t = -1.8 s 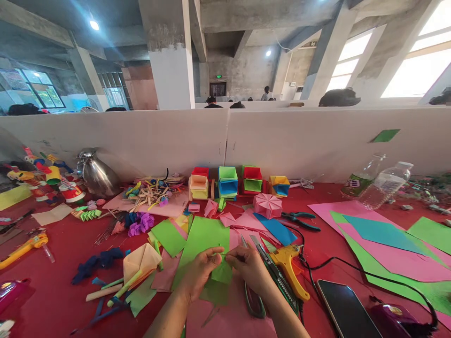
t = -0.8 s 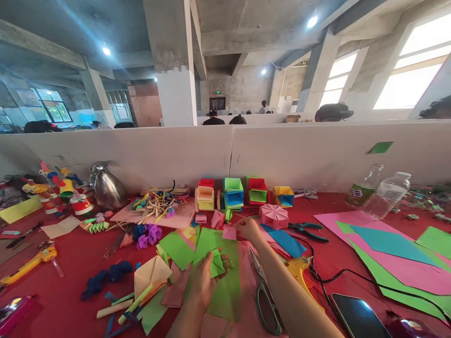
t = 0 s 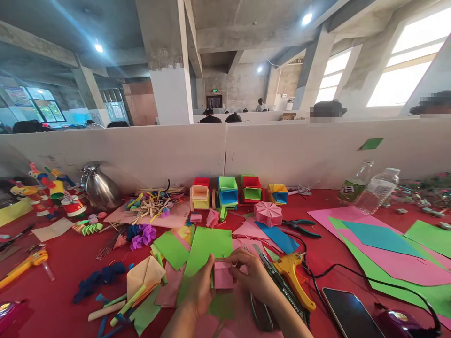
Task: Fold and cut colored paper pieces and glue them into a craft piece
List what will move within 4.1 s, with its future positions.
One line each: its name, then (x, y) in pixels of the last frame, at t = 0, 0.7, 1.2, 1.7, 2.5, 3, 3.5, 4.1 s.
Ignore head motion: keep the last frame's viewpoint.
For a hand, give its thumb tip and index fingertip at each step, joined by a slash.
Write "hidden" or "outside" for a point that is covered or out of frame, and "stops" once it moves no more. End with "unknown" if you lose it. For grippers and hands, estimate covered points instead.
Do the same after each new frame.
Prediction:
stack of folded green paper pieces: (213, 278) (220, 275) (208, 264) (210, 267) (213, 272) (218, 272) (226, 266) (228, 266)
folded pink paper piece: (223, 275) (224, 273) (217, 266) (206, 258) hidden hidden (232, 272) (233, 272)
folded pink paper piece: (195, 218) (195, 218) (195, 218) (193, 215) (224, 270) (224, 273) (236, 273) (236, 273)
left hand: (213, 250)/(228, 260) (233, 272)/(237, 274) (215, 252)/(225, 253) (201, 244)/(212, 243) (212, 254)/(226, 255) (235, 277)/(236, 261) (235, 294)/(232, 256) (236, 289)/(233, 256)
right hand: (233, 268)/(223, 263) (229, 268)/(222, 268) (217, 224)/(218, 221) (190, 215)/(191, 210) (234, 260)/(223, 260) (231, 268)/(217, 260) (239, 263)/(232, 260) (240, 263)/(235, 258)

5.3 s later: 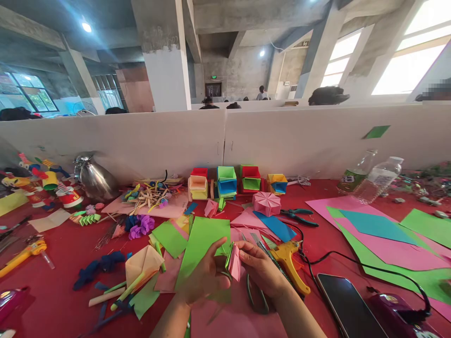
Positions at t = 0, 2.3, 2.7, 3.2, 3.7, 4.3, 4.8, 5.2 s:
stack of folded green paper pieces: (228, 257) (204, 249) (209, 254) (219, 266) (216, 266) (214, 264) stops
folded pink paper piece: (233, 261) (206, 243) (212, 251) hidden hidden hidden hidden hidden
folded pink paper piece: (236, 263) (207, 241) (214, 249) hidden hidden hidden hidden hidden
folded pink paper piece: (211, 208) (209, 209) (224, 239) (228, 270) (224, 259) (223, 254) (225, 253) (228, 254)
left hand: (229, 277)/(228, 241) (202, 233)/(205, 234) (206, 237)/(212, 242) (225, 259)/(231, 258) (217, 247)/(225, 249) (215, 245)/(222, 246) (217, 245)/(223, 245) (218, 249)/(222, 246)
right hand: (238, 252)/(233, 247) (214, 204)/(216, 203) (229, 236)/(227, 227) (232, 262)/(227, 254) (230, 254)/(224, 239) (218, 273)/(220, 234) (223, 272)/(220, 238) (223, 282)/(219, 238)

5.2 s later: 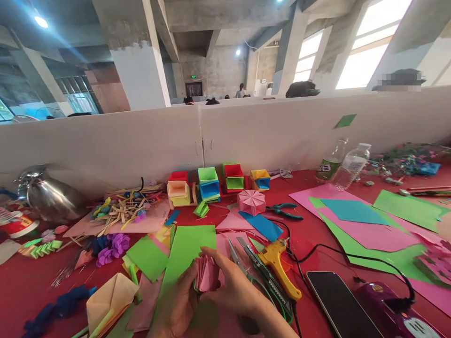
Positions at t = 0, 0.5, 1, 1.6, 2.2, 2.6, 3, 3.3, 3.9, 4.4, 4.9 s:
stack of folded green paper pieces: (197, 280) (198, 283) (197, 283) (198, 287) (197, 292) (196, 278) (190, 271) (188, 269) (183, 267) (189, 271) (196, 276)
folded pink paper piece: (208, 273) (207, 277) (207, 277) (207, 280) (206, 288) (200, 273) (194, 265) (192, 262) (186, 260) (192, 264) (200, 271)
folded green paper piece: (202, 209) (202, 209) (202, 209) (202, 209) (202, 209) (202, 209) (202, 209) (195, 214) (195, 217) (199, 232) (208, 260)
left hand: (201, 265)/(206, 259) (199, 264)/(205, 261) (200, 267)/(206, 264) (201, 269)/(207, 264) (202, 276)/(208, 265) (194, 260)/(199, 253) (186, 254)/(191, 252) (184, 252)/(190, 253) (179, 250)/(184, 250) (182, 252)/(189, 252) (194, 257)/(203, 259)
right hand: (207, 304)/(201, 251) (208, 300)/(200, 253) (208, 301)/(200, 252) (205, 306)/(197, 256) (203, 311)/(195, 257) (210, 250)/(209, 231) (192, 216)/(191, 209) (197, 212)/(196, 206) (193, 217)/(194, 211) (196, 236)/(196, 229) (217, 252)/(212, 250)

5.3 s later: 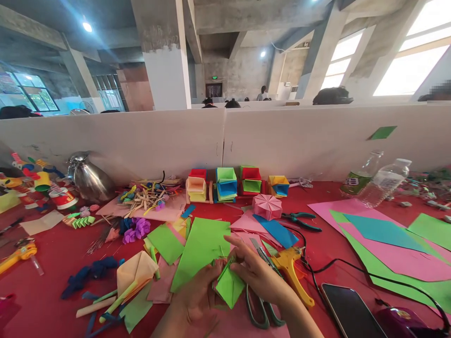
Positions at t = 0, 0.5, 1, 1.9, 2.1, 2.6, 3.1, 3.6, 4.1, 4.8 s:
stack of folded green paper pieces: (209, 270) (208, 274) (206, 278) (206, 272) (206, 275) (210, 274) stops
folded pink paper piece: (213, 266) (213, 271) (212, 277) (212, 274) (211, 276) (215, 276) stops
folded green paper piece: (230, 284) (216, 269) (220, 273) (222, 274) (218, 277) (219, 269) stops
left hand: (222, 264)/(229, 267) (209, 253)/(215, 254) (216, 268)/(225, 253) (213, 266)/(220, 252) (217, 268)/(223, 254) (217, 257)/(224, 263) stops
right hand: (233, 264)/(225, 239) (221, 264)/(216, 251) (225, 262)/(223, 257) (229, 259)/(228, 261) (222, 261)/(218, 259) (216, 297)/(211, 250) (215, 293)/(212, 250) (215, 290)/(212, 249) (215, 289)/(213, 249) (216, 298)/(213, 250)

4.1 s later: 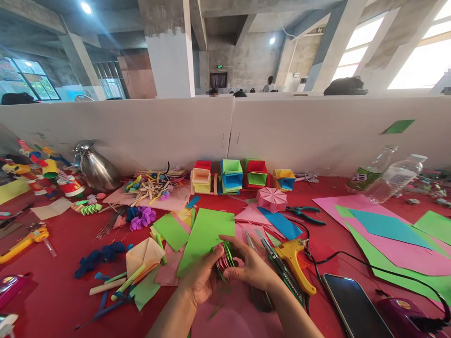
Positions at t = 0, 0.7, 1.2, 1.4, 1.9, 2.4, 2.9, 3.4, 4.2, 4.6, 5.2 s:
stack of folded green paper pieces: (218, 260) (219, 261) (219, 260) (218, 262) (220, 263) (219, 264) (220, 265) (220, 265) (216, 264) (224, 277) (219, 264)
left hand: (223, 245)/(231, 251) (222, 245)/(231, 251) (223, 247)/(234, 253) (225, 246)/(234, 254) (223, 246)/(232, 252) (222, 245)/(234, 252) (222, 246)/(233, 252) (222, 246)/(231, 252) (226, 271)/(223, 235) (235, 313)/(234, 245) (218, 276)/(231, 246)
right hand: (222, 275)/(219, 238) (223, 283)/(219, 239) (223, 287)/(219, 240) (225, 282)/(217, 241) (224, 281)/(217, 241) (223, 278)/(219, 239) (227, 284)/(218, 239) (228, 285)/(218, 238) (230, 289)/(219, 243) (238, 283)/(229, 278) (230, 270)/(223, 270)

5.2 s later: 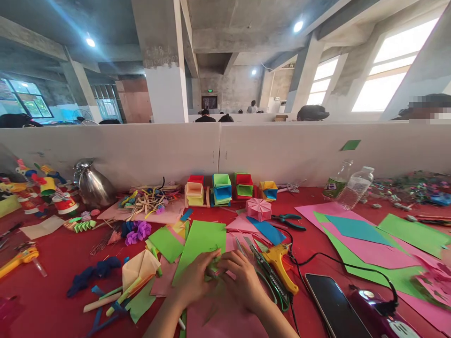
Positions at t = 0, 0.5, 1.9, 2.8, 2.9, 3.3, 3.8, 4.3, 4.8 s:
stack of folded green paper pieces: (211, 269) (211, 268) (204, 277) (195, 256) (196, 254) (186, 249) (162, 247) (197, 252) (210, 266)
yellow hot glue gun: (277, 258) (277, 258) (277, 258) (277, 258) (277, 258) (277, 257) (278, 253) (289, 244) (259, 247)
left hand: (211, 281)/(222, 252) (207, 283)/(218, 256) (217, 303)/(221, 264) (207, 261)/(197, 238) (203, 256)/(195, 237) (192, 245)/(190, 236) (146, 245)/(166, 230) (203, 264)/(200, 236) (226, 291)/(218, 255)
right hand: (222, 273)/(215, 273) (229, 274)/(217, 266) (223, 284)/(210, 276) (261, 268)/(262, 273) (263, 271)/(264, 277) (284, 269)/(283, 271) (281, 257)/(281, 249) (288, 258)/(286, 241) (238, 259)/(239, 254)

